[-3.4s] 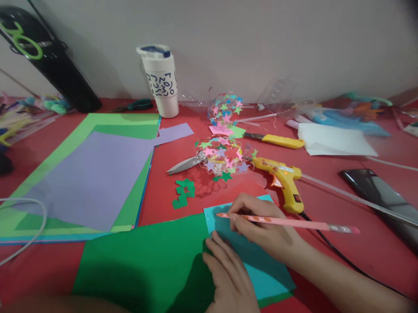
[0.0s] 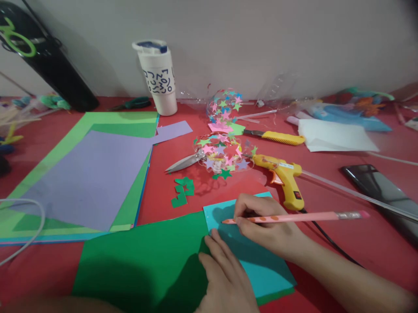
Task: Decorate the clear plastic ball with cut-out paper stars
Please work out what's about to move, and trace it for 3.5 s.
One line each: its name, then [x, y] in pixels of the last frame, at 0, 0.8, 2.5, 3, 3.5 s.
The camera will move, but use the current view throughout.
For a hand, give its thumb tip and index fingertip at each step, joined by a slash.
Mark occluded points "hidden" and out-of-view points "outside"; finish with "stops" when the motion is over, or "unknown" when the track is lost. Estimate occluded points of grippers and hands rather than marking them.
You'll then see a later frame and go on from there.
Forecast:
pink pencil: [296, 218] [283, 225] [304, 229] [300, 241] [292, 230]
right hand: [239, 220]/[243, 226] [227, 220]/[229, 226] [241, 218]/[245, 227] [234, 228]/[240, 241] [235, 223]/[235, 231]

